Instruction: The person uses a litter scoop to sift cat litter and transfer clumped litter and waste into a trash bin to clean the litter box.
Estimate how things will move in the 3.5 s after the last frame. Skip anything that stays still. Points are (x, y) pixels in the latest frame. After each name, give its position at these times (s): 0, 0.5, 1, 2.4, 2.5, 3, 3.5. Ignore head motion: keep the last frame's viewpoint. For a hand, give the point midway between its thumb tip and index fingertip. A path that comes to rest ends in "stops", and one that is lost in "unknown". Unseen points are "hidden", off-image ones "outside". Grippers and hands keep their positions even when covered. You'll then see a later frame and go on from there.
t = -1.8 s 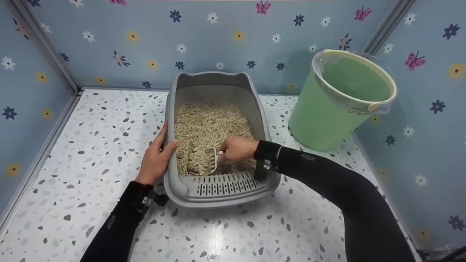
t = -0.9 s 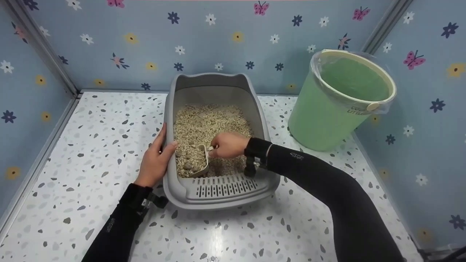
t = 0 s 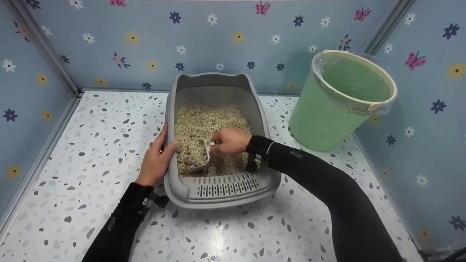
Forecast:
white slotted litter scoop: (200, 154) (201, 151) (199, 148) (198, 135) (199, 134) (205, 126) (209, 118)
gray litter clumps: (189, 160) (190, 157) hidden (189, 133) (189, 132) (198, 124) (203, 118)
right hand: (210, 147) (211, 145) (205, 141) (209, 136) (209, 134) (218, 130) (222, 125)

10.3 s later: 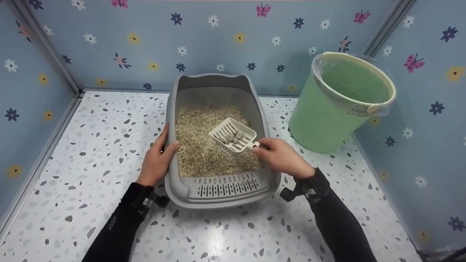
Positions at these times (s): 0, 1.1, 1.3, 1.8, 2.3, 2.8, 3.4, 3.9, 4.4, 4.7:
white slotted litter scoop: (237, 138) (241, 132) (244, 128) (265, 104) (300, 73) (334, 64) (348, 67) (343, 72) (339, 74) (341, 68)
gray litter clumps: (235, 138) (237, 133) (240, 129) (262, 104) (295, 75) (332, 66) (345, 69) (336, 82) hidden hidden
right hand: (250, 150) (254, 145) (257, 141) (278, 119) (305, 91) (334, 78) (346, 81) (345, 87) (346, 85) (346, 82)

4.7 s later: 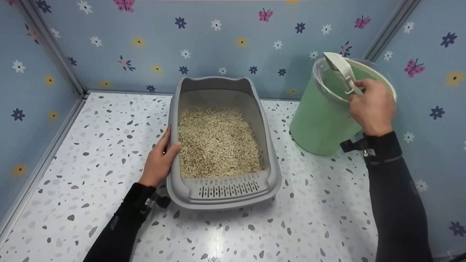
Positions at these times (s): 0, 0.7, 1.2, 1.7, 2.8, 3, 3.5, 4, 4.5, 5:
white slotted litter scoop: (341, 72) (256, 104) (217, 111) (207, 119) (224, 121) (219, 124) (216, 130) (217, 131) (224, 134) (224, 134)
left hand: (170, 129) (169, 130) (170, 130) (170, 130) (170, 130) (169, 130) (170, 129) (169, 130) (169, 131) (167, 157)
right hand: (347, 86) (268, 112) (234, 118) (223, 121) (232, 120) (228, 121) (225, 135) (226, 140) (247, 109) (258, 115)

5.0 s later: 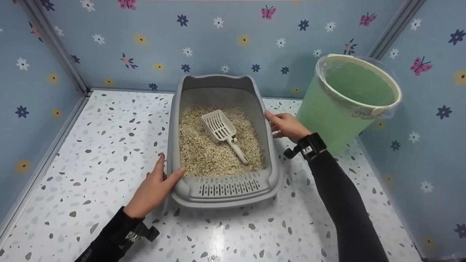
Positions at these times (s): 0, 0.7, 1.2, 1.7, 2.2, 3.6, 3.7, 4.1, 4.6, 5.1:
gray plastic litter box: (222, 141) (219, 140) (216, 141) (216, 141) (214, 142) (213, 137) stops
left hand: (168, 155) (172, 157) (159, 143) (156, 160) (146, 142) (149, 139) (149, 138) (153, 152) (152, 157) (137, 138)
right hand: (259, 114) (258, 119) (258, 129) (261, 112) (264, 123) (278, 128) (278, 130) (276, 114) (272, 118) (274, 143)

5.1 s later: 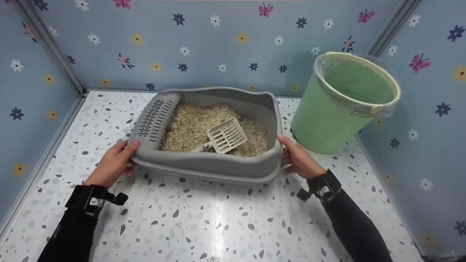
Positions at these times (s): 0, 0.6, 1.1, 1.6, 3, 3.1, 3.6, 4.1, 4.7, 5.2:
gray plastic litter box: (210, 135) (210, 136) (207, 138) (208, 139) (212, 146) (212, 146) (214, 147) stops
white slotted litter scoop: (222, 138) (222, 138) (222, 138) (222, 138) (222, 138) (222, 138) (222, 138) (222, 138) (204, 152) (202, 153)
left hand: (135, 139) (149, 150) (141, 132) (151, 130) (156, 138) (157, 140) (159, 134) stops
right hand: (273, 142) (268, 117) (265, 131) (267, 134) (257, 136) (255, 133) (255, 142) (253, 130) (199, 136) (204, 136)

